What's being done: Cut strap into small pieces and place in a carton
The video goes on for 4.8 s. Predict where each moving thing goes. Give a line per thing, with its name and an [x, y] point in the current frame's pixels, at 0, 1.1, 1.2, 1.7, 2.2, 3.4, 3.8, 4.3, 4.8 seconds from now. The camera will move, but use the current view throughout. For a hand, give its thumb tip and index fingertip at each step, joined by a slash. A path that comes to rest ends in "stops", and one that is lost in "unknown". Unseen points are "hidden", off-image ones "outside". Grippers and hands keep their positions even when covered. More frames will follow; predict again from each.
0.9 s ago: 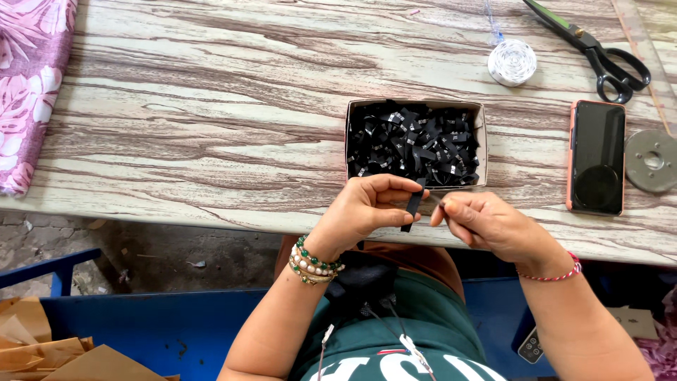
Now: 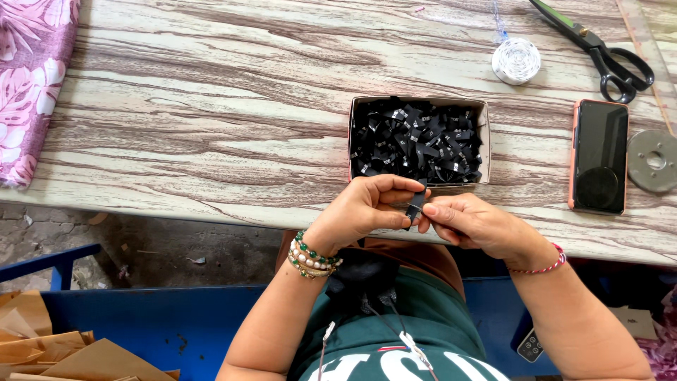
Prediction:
short black strap piece: [416, 204] [421, 202] [421, 203] [410, 173] hidden hidden hidden hidden hidden
red thread snips: [427, 213] [428, 213] [428, 213] [477, 201] [530, 187] stops
left hand: [411, 225]/[423, 186] [413, 223]/[429, 185] [413, 223]/[429, 185] [407, 187]/[422, 159] [413, 149]/[415, 127] [467, 180]/[460, 140] [473, 190]/[462, 141] [454, 198]/[432, 149] [435, 204]/[403, 174]
right hand: [425, 202]/[430, 233] [429, 207]/[429, 231] [427, 207]/[426, 230] [474, 176]/[459, 191] [540, 163]/[512, 181] [546, 169]/[512, 181] [548, 168]/[512, 179] [544, 170]/[510, 179] [544, 173]/[511, 184]

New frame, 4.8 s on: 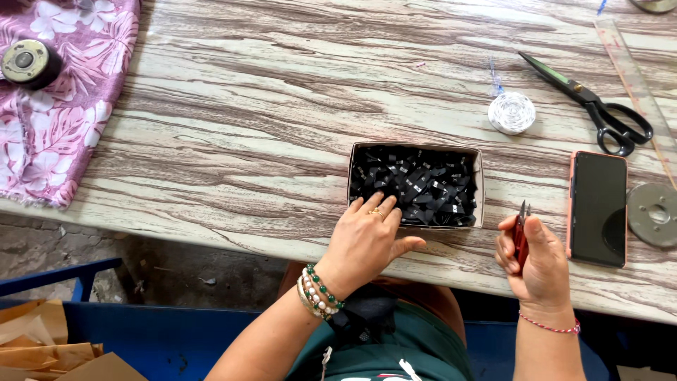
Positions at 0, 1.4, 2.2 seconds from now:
red thread snips: [521, 235] [523, 218] [517, 199]
left hand: [424, 244]/[397, 213] [442, 240]/[424, 178] [356, 197]/[349, 181]
right hand: [532, 220]/[503, 229] [514, 221]/[501, 224] [497, 193]/[501, 190]

